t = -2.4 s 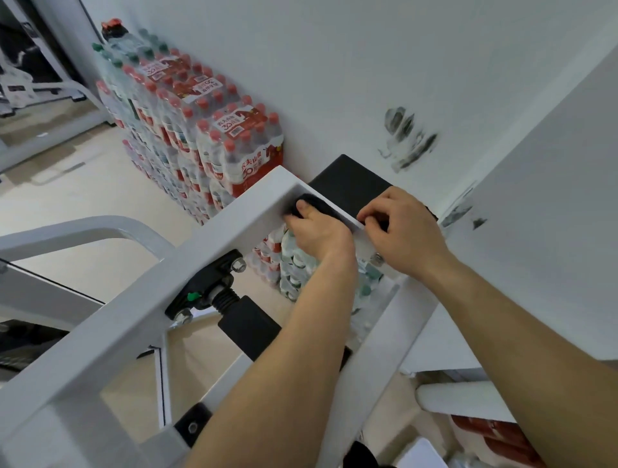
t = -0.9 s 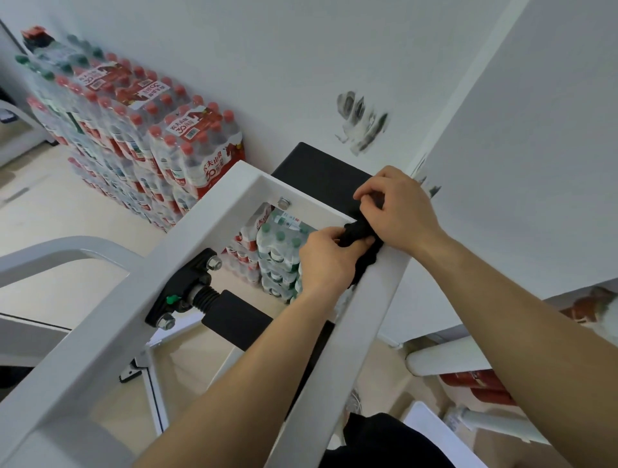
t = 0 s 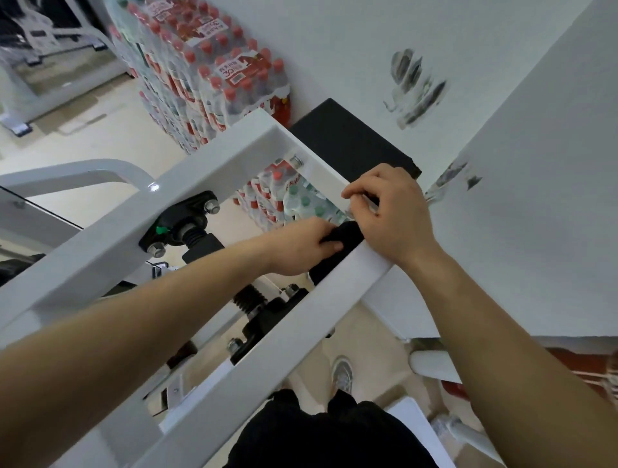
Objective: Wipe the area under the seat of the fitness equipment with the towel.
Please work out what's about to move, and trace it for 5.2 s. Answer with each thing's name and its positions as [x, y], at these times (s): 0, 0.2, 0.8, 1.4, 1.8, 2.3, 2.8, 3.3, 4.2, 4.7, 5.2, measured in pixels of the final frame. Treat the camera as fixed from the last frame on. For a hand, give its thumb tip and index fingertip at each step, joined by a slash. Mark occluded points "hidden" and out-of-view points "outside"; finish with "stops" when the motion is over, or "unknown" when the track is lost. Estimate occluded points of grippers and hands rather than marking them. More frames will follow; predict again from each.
black towel: [338, 246] [339, 250] [313, 273] [319, 247] [275, 221] [256, 152] [243, 170] [220, 186] [90, 292] [121, 274] [110, 305]
left hand: [340, 242]/[337, 254] [342, 243]/[339, 252] [314, 269]/[302, 270] [310, 237]/[321, 224] [262, 210]/[273, 200] [170, 172]/[183, 158] [169, 170]/[181, 160] [158, 195]/[172, 184] [78, 291]/[77, 292] [106, 280]/[120, 279] [93, 292]/[97, 285]
right hand: [356, 193]/[345, 195] [362, 200]/[349, 202] [360, 196]/[351, 205] [359, 183]/[345, 191] [268, 225]/[254, 181] [260, 143]/[271, 129] [250, 166]/[256, 167] [221, 176]/[222, 180] [147, 276]/[129, 269] [175, 209]/[161, 219] [146, 272]/[129, 271]

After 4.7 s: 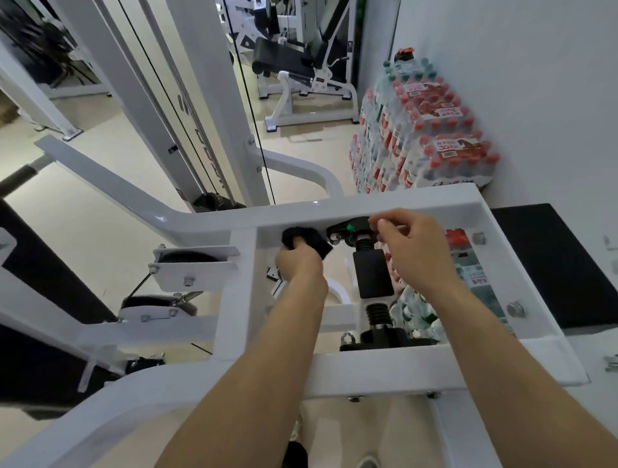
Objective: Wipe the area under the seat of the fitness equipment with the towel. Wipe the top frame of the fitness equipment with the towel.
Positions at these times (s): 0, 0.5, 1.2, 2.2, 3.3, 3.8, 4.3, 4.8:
black towel: [306, 239] [307, 251] [238, 430] outside [314, 382] [287, 394] [316, 409] [288, 398]
left hand: [297, 238]/[304, 242] [305, 237]/[310, 235] [236, 413]/[245, 389] [297, 460]/[317, 448] [303, 357]/[311, 348] [308, 369]/[310, 366] [295, 371]/[285, 367] [256, 372]/[254, 383]
right hand: [382, 218]/[369, 219] [344, 245]/[332, 238] [273, 408]/[244, 405] outside [318, 388]/[332, 382] [307, 376]/[306, 370] [338, 391]/[338, 390] [332, 377]/[320, 375]

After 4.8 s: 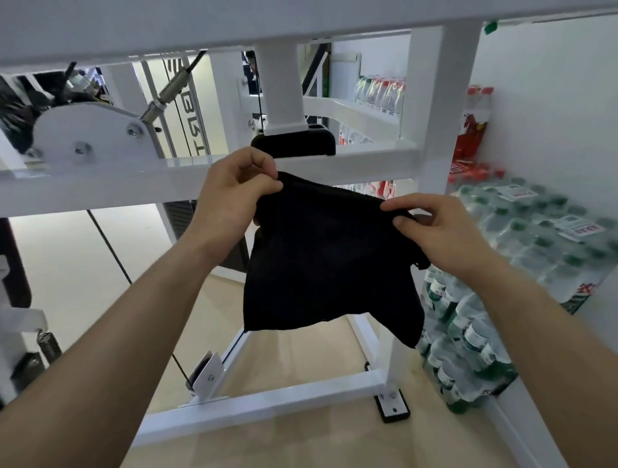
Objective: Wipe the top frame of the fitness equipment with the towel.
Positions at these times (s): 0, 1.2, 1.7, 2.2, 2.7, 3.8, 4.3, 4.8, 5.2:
black towel: [330, 256] [329, 197] [319, 201] [341, 204] [313, 201] [336, 223] [308, 150] [307, 163] [307, 168]
left hand: [275, 184]/[276, 180] [314, 159]/[326, 138] [299, 176]/[317, 157] [326, 170]/[339, 162] [277, 163]/[290, 148] [309, 168]/[325, 165] [240, 120]/[254, 108] [249, 131]/[258, 117] [246, 135]/[254, 122]
right hand: [398, 217]/[380, 208] [344, 169]/[360, 146] [333, 172]/[350, 145] [358, 176]/[367, 145] [336, 163]/[333, 151] [322, 174]/[316, 145] [307, 68]/[311, 47] [273, 56]/[292, 43] [267, 64]/[300, 42]

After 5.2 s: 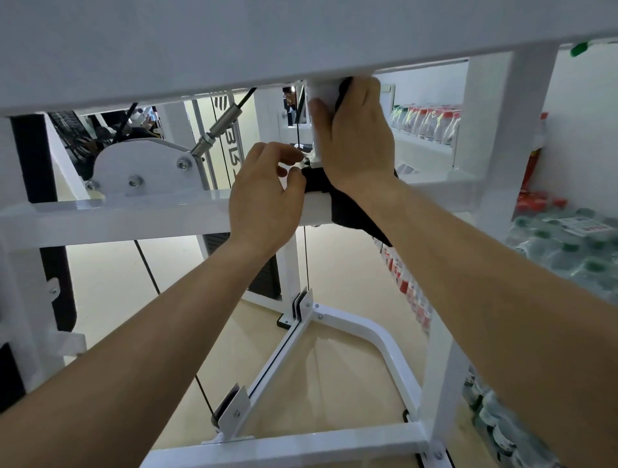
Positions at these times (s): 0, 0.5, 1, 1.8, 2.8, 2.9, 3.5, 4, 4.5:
black towel: [352, 201] [353, 211] [372, 202] [321, 159] [338, 155] [339, 164] [246, 212] [184, 206] [227, 202]
left hand: [292, 168]/[301, 155] [300, 171]/[298, 154] [362, 229]/[353, 189] [282, 87]/[264, 89] [311, 96]/[300, 89] [316, 107]/[299, 91] [240, 195]/[238, 176] [173, 208]/[176, 184] [219, 209]/[221, 183]
right hand: [317, 97]/[350, 75] [323, 124]/[349, 108] [382, 182]/[360, 137] [364, 176]/[341, 167] [366, 172]/[367, 156] [366, 175]/[366, 157] [349, 204]/[368, 153] [264, 230]/[256, 188] [258, 226]/[262, 166]

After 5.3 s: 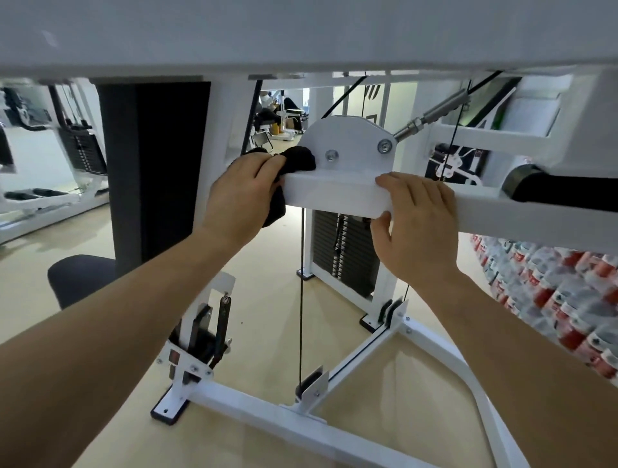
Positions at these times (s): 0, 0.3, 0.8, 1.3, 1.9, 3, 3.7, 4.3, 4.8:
black towel: [280, 178] [321, 184] [465, 200] outside outside [448, 197] [292, 186] [243, 149] [216, 239]
left hand: [272, 177]/[277, 157] [323, 185]/[325, 162] [483, 205]/[490, 184] outside outside/[616, 213] [383, 203]/[377, 206] [242, 215]/[241, 206] [202, 209]/[202, 199] [181, 272]/[189, 266]
right hand: [385, 210]/[383, 178] [438, 219]/[436, 185] [576, 274]/[570, 236] outside outside [428, 238]/[422, 191] [290, 210]/[256, 184] [229, 161]/[250, 130] [217, 221]/[238, 197]

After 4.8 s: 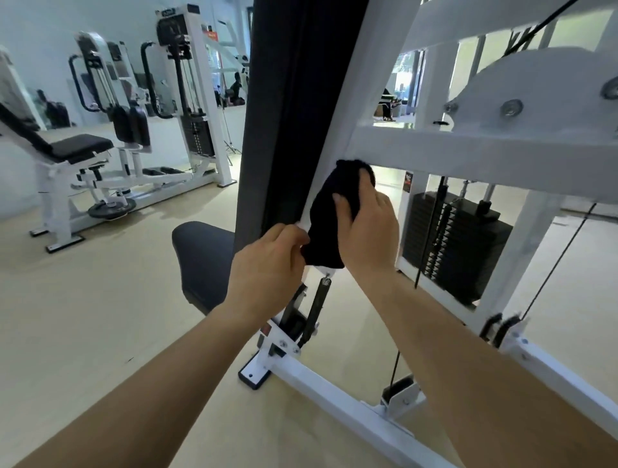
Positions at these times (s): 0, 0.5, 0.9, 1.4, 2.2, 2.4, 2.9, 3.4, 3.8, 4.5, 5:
black towel: [334, 212] [335, 179] [335, 177] [329, 202] [333, 271] [339, 280] [330, 273] [333, 264] [334, 275] [301, 328] [290, 304]
left hand: [297, 244]/[305, 238] [277, 255]/[287, 250] [273, 263]/[280, 255] [269, 285]/[274, 276] [315, 270]/[316, 264] [332, 255]/[326, 255] [317, 266]/[315, 257] [327, 273]/[331, 268] [339, 282]/[344, 280] [300, 304]/[300, 301] [269, 309]/[278, 300]
right hand: [340, 191]/[363, 166] [319, 171]/[372, 165] [319, 173]/[366, 168] [310, 203]/[353, 190] [329, 269]/[333, 266] [330, 280]/[319, 266] [332, 256]/[335, 274] [327, 249]/[318, 259] [334, 258]/[325, 267] [308, 328]/[296, 314] [300, 302]/[299, 282]

